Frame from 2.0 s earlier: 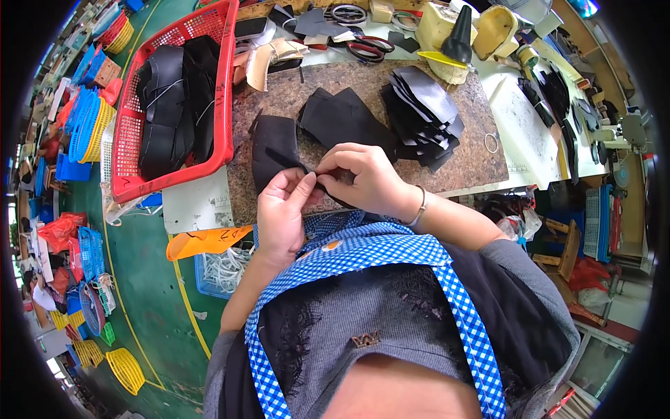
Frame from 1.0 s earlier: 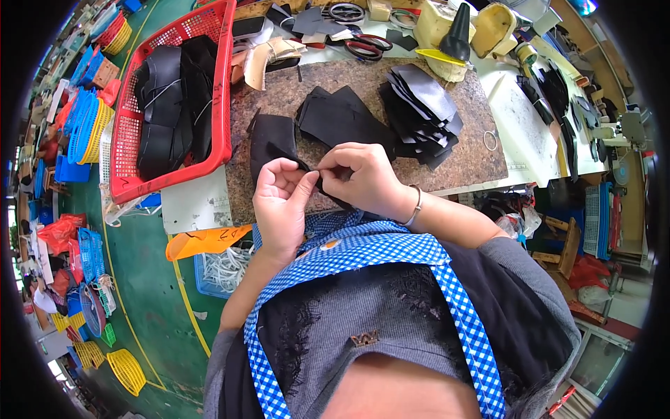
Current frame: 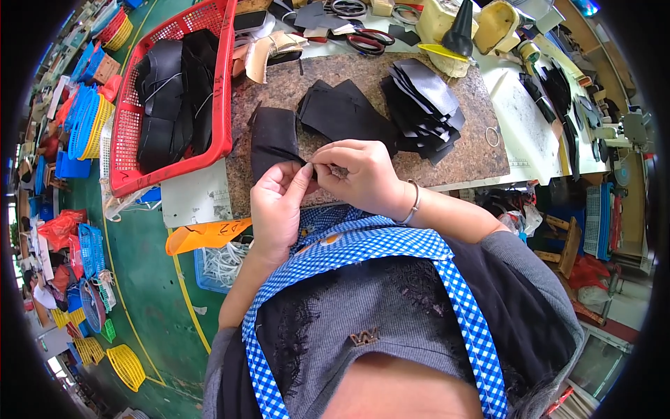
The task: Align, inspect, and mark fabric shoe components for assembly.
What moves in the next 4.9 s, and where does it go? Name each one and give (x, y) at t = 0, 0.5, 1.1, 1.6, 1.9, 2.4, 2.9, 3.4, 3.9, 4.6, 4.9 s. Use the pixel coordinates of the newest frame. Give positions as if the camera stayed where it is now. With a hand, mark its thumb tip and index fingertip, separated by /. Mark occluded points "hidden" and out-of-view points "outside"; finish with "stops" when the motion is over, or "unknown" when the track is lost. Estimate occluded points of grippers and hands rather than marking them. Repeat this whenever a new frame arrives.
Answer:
few black fabric pieces: (306, 168) (286, 163) (305, 169) (300, 169) (306, 164) (261, 180) hidden hidden hidden hidden hidden
neat stack of black fabric pieces: (273, 136) (273, 136) (273, 136) (273, 136) (273, 136) (273, 136) (273, 143) (292, 209) (299, 156) (290, 164) (300, 168)
left hand: (309, 167)/(309, 167) (260, 174)/(268, 170) (288, 172)/(292, 170) (296, 170)/(300, 169) (306, 167)/(306, 170) (239, 192)/(252, 176) (299, 164)/(266, 140) (283, 221)/(280, 189) (302, 165)/(298, 149) (308, 171)/(300, 161) (322, 177)/(315, 167)
right hand: (320, 168)/(317, 159) (389, 87)/(383, 88) (325, 152)/(326, 148) (316, 175)/(318, 163) (319, 170)/(319, 161) (403, 79)/(401, 79) (377, 91)/(377, 74) (327, 191)/(296, 161) (319, 219)/(310, 166) (319, 177)/(317, 163) (326, 184)/(324, 169)

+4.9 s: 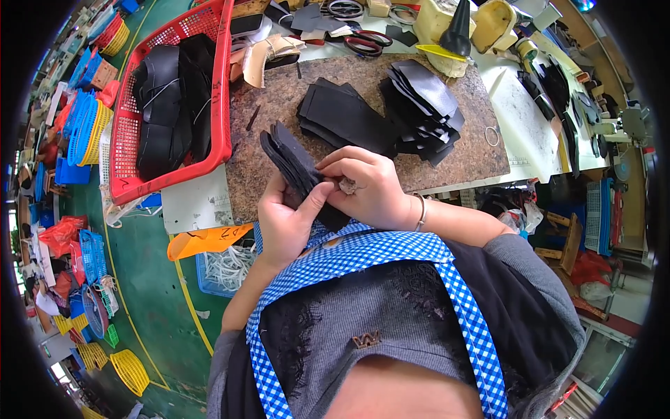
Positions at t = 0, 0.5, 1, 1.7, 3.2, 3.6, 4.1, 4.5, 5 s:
neat stack of black fabric pieces: (301, 174) (282, 190) (290, 181) (286, 178) (296, 179) (303, 182) (296, 171) (290, 191) (303, 183)
left hand: (323, 182)/(316, 172) (279, 187)/(279, 175) (282, 185)/(284, 167) (279, 179)/(277, 157) (287, 183)/(286, 163) (304, 185)/(303, 171) (300, 178)/(300, 167) (278, 188)/(281, 166) (299, 182)/(298, 175)
right hand: (327, 188)/(325, 174) (380, 89)/(379, 86) (361, 111)/(359, 113) (387, 77)/(385, 74) (369, 98)/(372, 90) (332, 148)/(330, 143) (325, 181)/(318, 166) (376, 83)/(371, 84) (326, 165)/(323, 157)

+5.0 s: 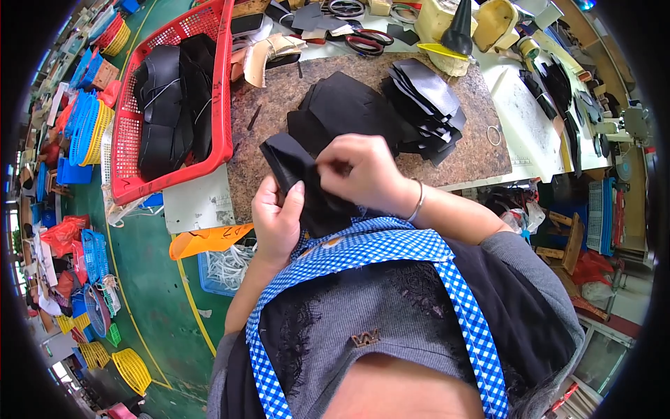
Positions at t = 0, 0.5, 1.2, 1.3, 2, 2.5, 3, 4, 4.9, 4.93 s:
neat stack of black fabric pieces: (304, 183) (296, 185) (301, 180) (279, 186) (290, 186) (306, 146) (305, 159) (286, 172) (285, 188) (285, 187)
left hand: (299, 182)/(299, 175) (286, 181)/(288, 159) (288, 182)/(289, 167) (269, 180)/(271, 164) (282, 183)/(281, 161) (278, 182)/(266, 179) (306, 164)/(307, 160) (282, 177)/(279, 149) (283, 174)/(279, 160) (281, 174)/(278, 161)
right hand: (327, 164)/(324, 157) (347, 128)/(346, 125) (353, 125)/(352, 120) (391, 76)/(389, 72) (392, 69)/(389, 68) (331, 171)/(317, 142) (324, 179)/(320, 172) (374, 90)/(376, 94) (389, 74)/(389, 75) (383, 75)/(387, 74)

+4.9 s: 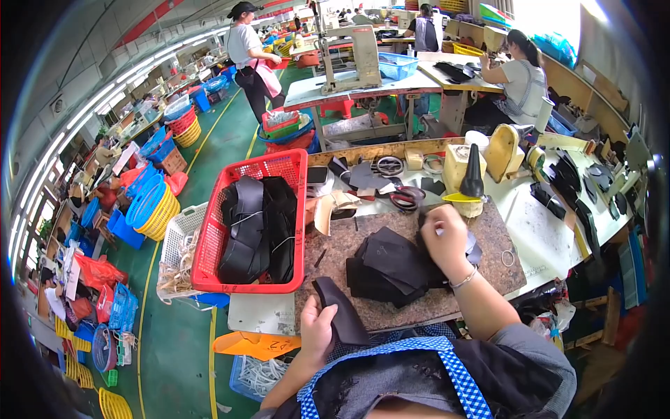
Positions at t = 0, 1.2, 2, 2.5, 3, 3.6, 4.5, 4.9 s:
neat stack of black fabric pieces: (341, 311) (358, 301) (356, 298) stops
left hand: (340, 302)/(338, 292) (356, 303)/(353, 300) (357, 303)/(348, 305) (356, 299)/(351, 302) (345, 304)/(339, 295) (360, 299)/(353, 296) (351, 296)/(347, 295) (363, 298)/(364, 300)
right hand: (417, 229)/(420, 228) (383, 281)/(382, 278) (373, 295)/(373, 291) (375, 299)/(375, 290) (386, 269)/(383, 270) (369, 308)/(370, 301) (400, 267)/(399, 262) (372, 302)/(370, 297)

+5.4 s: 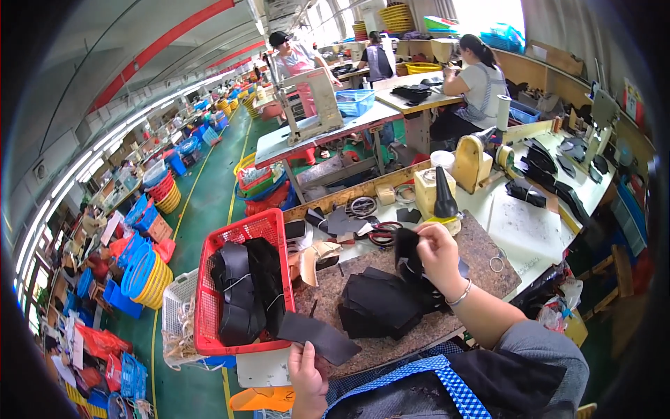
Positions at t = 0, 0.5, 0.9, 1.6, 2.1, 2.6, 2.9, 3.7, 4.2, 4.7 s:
neat stack of black fabric pieces: (318, 338) (345, 340) (342, 337) (343, 347) (392, 259) hidden hidden hidden hidden hidden
loose pile of black fabric pieces: (381, 304) (381, 304) (381, 304) (381, 304) (381, 304) (381, 304) (367, 288) (475, 259) (555, 182) (533, 151)
left hand: (313, 342)/(317, 336) (350, 340)/(349, 344) (349, 339)/(348, 342) (321, 349)/(325, 345) (347, 350)/(353, 345) (355, 323)/(363, 317) (354, 309)/(359, 305) (464, 285)/(457, 261) (488, 316)/(493, 284) (481, 307)/(489, 292)
right hand: (416, 246)/(415, 246) (360, 343)/(358, 340) (360, 343)/(357, 338) (374, 315)/(374, 305) (388, 245)/(393, 243) (399, 335)/(377, 303) (375, 306)/(371, 289) (488, 280)/(478, 265) (561, 182)/(556, 184) (523, 146)/(527, 156)

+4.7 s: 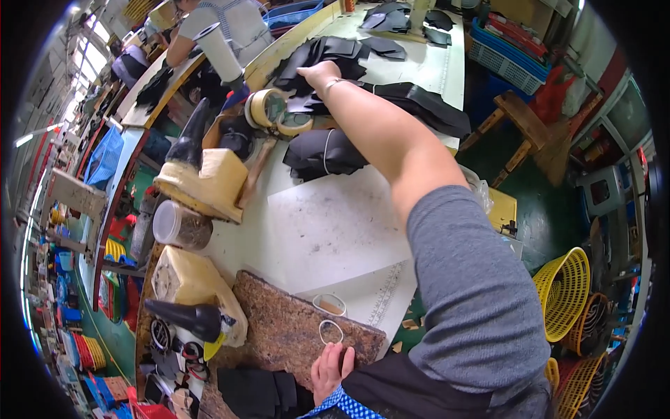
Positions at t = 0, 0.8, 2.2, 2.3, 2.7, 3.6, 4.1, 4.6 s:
small stack of black shoe panels: (383, 48) (383, 48) (388, 57) (391, 41) outside outside outside (241, 401)
left hand: (355, 365)/(353, 346) (401, 311)/(395, 262) (406, 308)/(403, 269) (405, 309)/(401, 269) (323, 379)/(350, 344) outside outside outside/(265, 415)
right hand: (298, 67)/(313, 74) (413, 83)/(420, 83) (408, 56)/(407, 48) (402, 50)/(402, 39) (386, 366)/(369, 390) outside outside (251, 407)/(243, 373)

